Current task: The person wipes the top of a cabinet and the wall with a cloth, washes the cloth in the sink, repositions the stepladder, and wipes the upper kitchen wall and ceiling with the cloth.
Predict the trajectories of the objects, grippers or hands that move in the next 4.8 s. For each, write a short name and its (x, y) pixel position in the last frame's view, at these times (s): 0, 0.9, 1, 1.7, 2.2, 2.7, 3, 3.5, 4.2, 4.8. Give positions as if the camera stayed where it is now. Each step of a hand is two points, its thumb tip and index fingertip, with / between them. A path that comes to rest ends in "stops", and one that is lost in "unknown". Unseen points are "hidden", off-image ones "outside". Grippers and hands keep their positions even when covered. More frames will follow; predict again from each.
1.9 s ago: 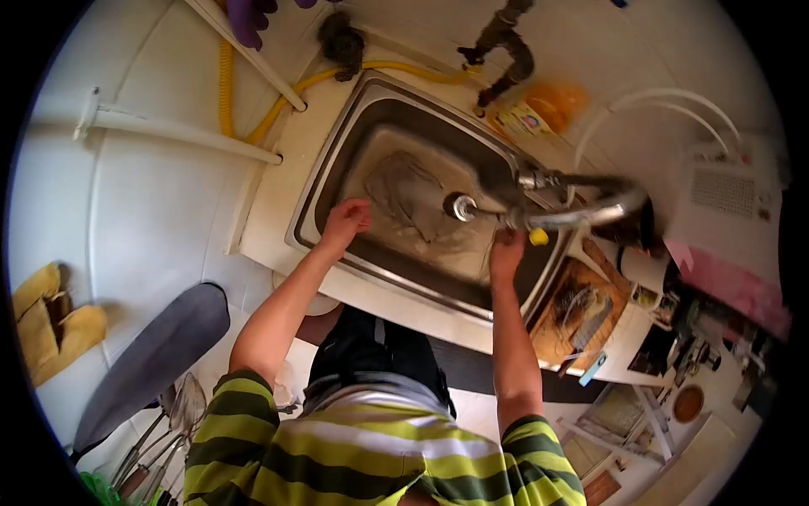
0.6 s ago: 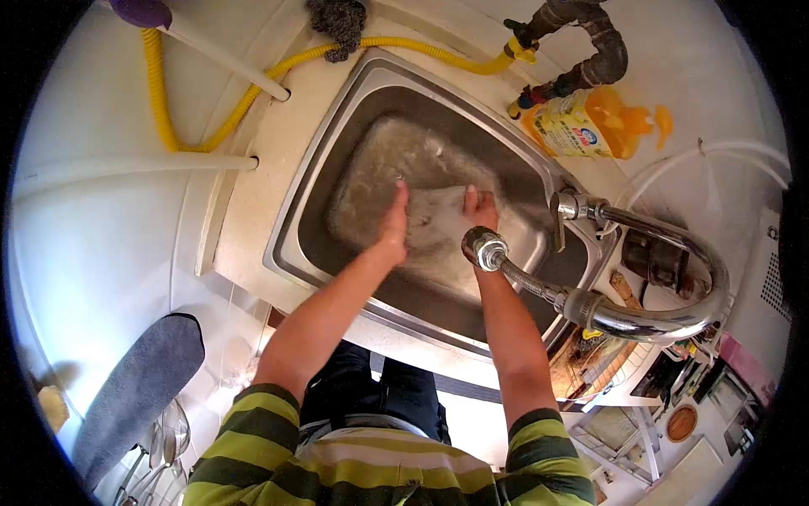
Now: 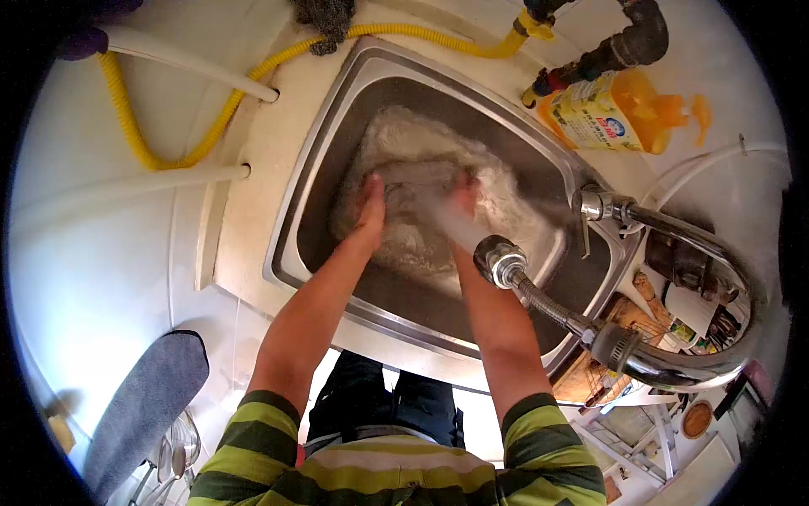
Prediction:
grey cloth: (417, 190) (414, 191) (412, 195) (410, 226) (415, 261) (456, 289) (454, 302) (431, 251) (454, 272) (421, 249)
left hand: (377, 170)/(368, 176) (372, 163)/(369, 177) (375, 159)/(380, 178) (413, 225)/(412, 184) (383, 262)/(397, 228) (438, 310)/(446, 277) (452, 328)/(451, 283) (427, 210)/(402, 213) (438, 230)/(445, 235) (410, 224)/(425, 218)
right hand: (430, 186)/(455, 165) (444, 182)/(464, 170) (418, 190)/(425, 176) (451, 248)/(456, 234) (439, 311)/(438, 296) (504, 270)/(496, 266) (484, 261)/(454, 256) (453, 232)/(472, 225) (475, 238)/(477, 236) (394, 256)/(401, 258)

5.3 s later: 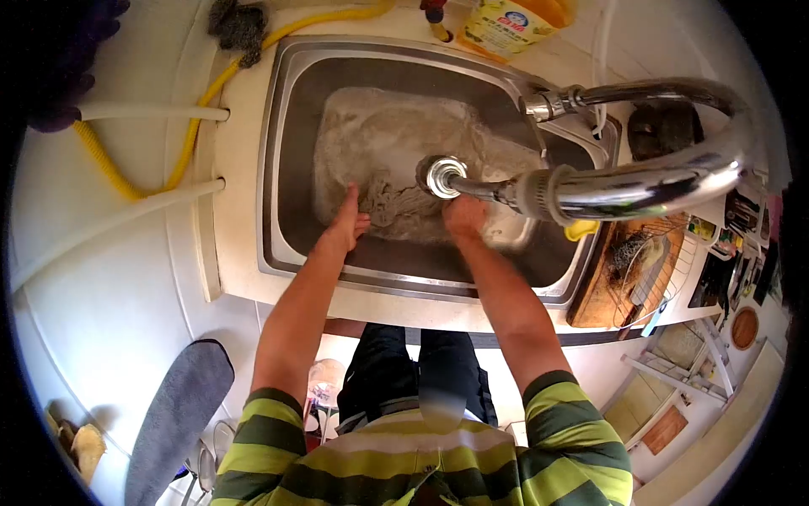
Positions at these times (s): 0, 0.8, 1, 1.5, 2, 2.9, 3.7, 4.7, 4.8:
grey cloth: (399, 202) (412, 202) (406, 201) (377, 206) (386, 194) (390, 199) (380, 146) stops
left hand: (352, 174)/(363, 194) (374, 171)/(385, 181) (373, 160)/(373, 177) (380, 167)/(399, 165) (365, 156)/(377, 177) (365, 161)/(374, 184) (325, 140)/(339, 151) (353, 159)/(338, 159) (373, 175)/(344, 146)
right hand: (445, 188)/(456, 183) (445, 185)/(455, 176) (430, 185)/(445, 177) (373, 188)/(383, 191) (397, 185)/(408, 180) (396, 184)/(407, 178) (423, 127)/(444, 108) (411, 125)/(422, 114) (415, 134)/(424, 116)

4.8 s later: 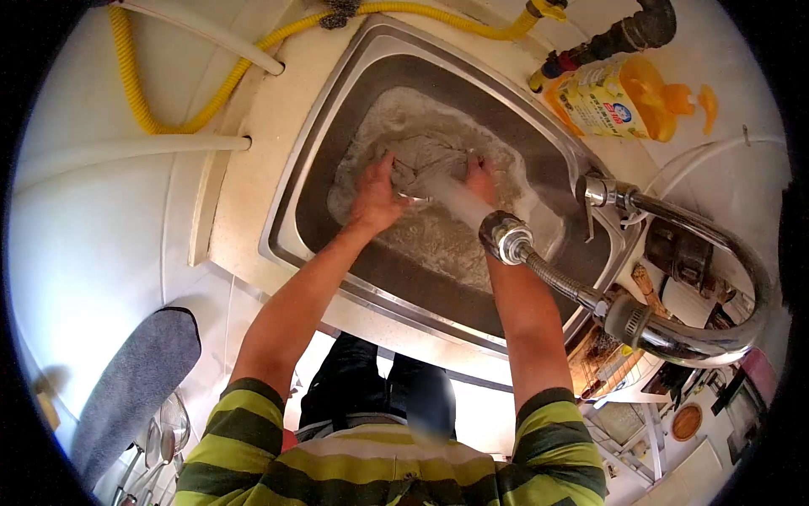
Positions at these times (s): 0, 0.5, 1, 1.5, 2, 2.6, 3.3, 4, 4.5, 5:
grey cloth: (427, 164) (441, 174) (437, 253) (499, 300) (551, 319) (562, 374) (580, 358) (550, 425) outside (540, 333)
chrome faucet lever: (587, 209) (589, 190) stops
left hand: (409, 191)/(390, 150) (436, 193)/(432, 160) (422, 246)/(445, 200) (530, 257)/(512, 227) (546, 316)/(562, 276) (563, 363)/(600, 341) (562, 396)/(611, 326) (608, 393)/(607, 383) (650, 494)/(676, 456) (600, 297)/(600, 287)
right hand: (461, 163)/(475, 149) (559, 218)/(583, 187) (469, 221)/(436, 216) (486, 316)/(480, 309) (543, 330)/(536, 313) (550, 403)/(552, 372) (561, 368)/(573, 341) (544, 428)/(530, 411) outside (522, 321)/(521, 318)

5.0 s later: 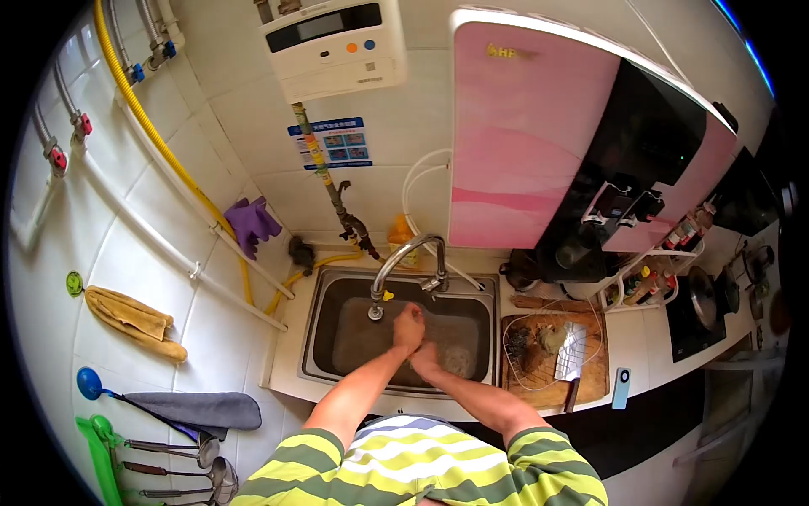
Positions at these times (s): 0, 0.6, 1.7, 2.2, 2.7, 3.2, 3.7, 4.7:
grey cloth: (416, 345) (412, 344) (464, 505) outside (646, 502) hidden hidden hidden
left hand: (420, 310)/(419, 308) (406, 323)/(405, 320) (484, 454)/(500, 464) (620, 500)/(622, 498) (665, 477)/(656, 489) (697, 443)/(696, 438) unknown
right hand: (403, 344)/(409, 347) (416, 359)/(425, 345) (513, 503)/(496, 480) outside/(624, 499) (663, 490)/(660, 486) (699, 478)/(697, 475) (715, 464)/(713, 461) (671, 503)/(666, 502)

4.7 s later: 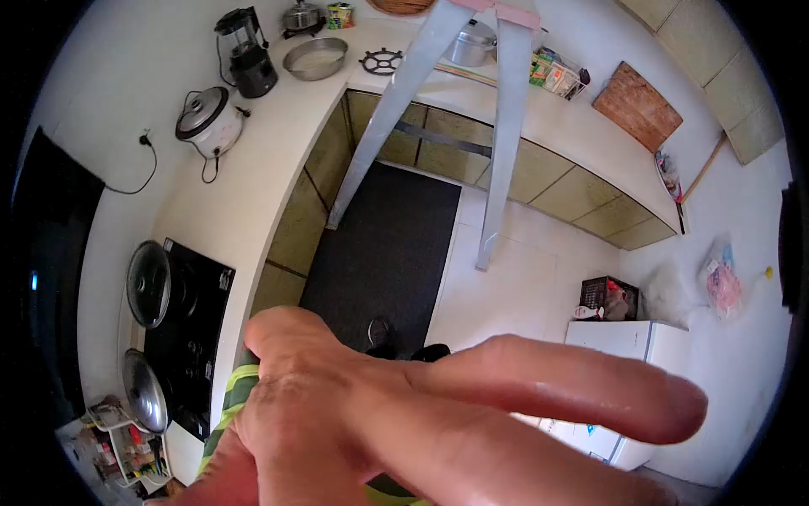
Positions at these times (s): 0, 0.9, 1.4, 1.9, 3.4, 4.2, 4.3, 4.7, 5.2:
grey cloth: hidden (510, 169) hidden hidden (377, 150) (381, 128) (382, 126) (381, 127) (455, 117)
aluminium stepladder: (445, 114) (445, 114) (423, 118) (440, 87) (281, 226) (302, 214) (303, 216) (292, 219) (297, 211)
right hand: (493, 417)/(485, 414) (516, 157)/(509, 157) (494, 152)/(495, 149) (504, 140)/(501, 134) (374, 145)/(369, 136) (377, 126)/(369, 118) (377, 123)/(369, 116) (379, 122)/(374, 115) (452, 109)/(453, 102)

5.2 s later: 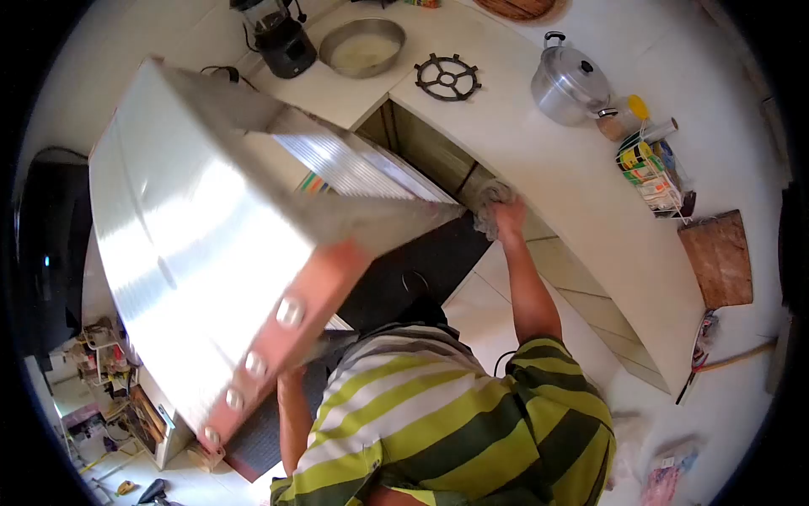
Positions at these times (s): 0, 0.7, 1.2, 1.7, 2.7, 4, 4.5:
grey cloth: (490, 209) (530, 262) (150, 307) (168, 261) (305, 73) (164, 255) (174, 220)
aluminium stepladder: (291, 228) (370, 186) (325, 203) (276, 245) (279, 255) stops
left hand: (285, 329)/(289, 318) (324, 346)/(326, 342) (319, 346)/(323, 341) (297, 384)/(302, 386) (265, 411)/(269, 412) (104, 106)/(129, 91) (128, 111)/(153, 72)
right hand: (491, 197)/(500, 185) (533, 265)/(574, 251) (162, 307)/(85, 266) (183, 276)/(118, 210) (283, 77)/(305, 7) (188, 279)/(165, 185) (195, 258)/(178, 176)

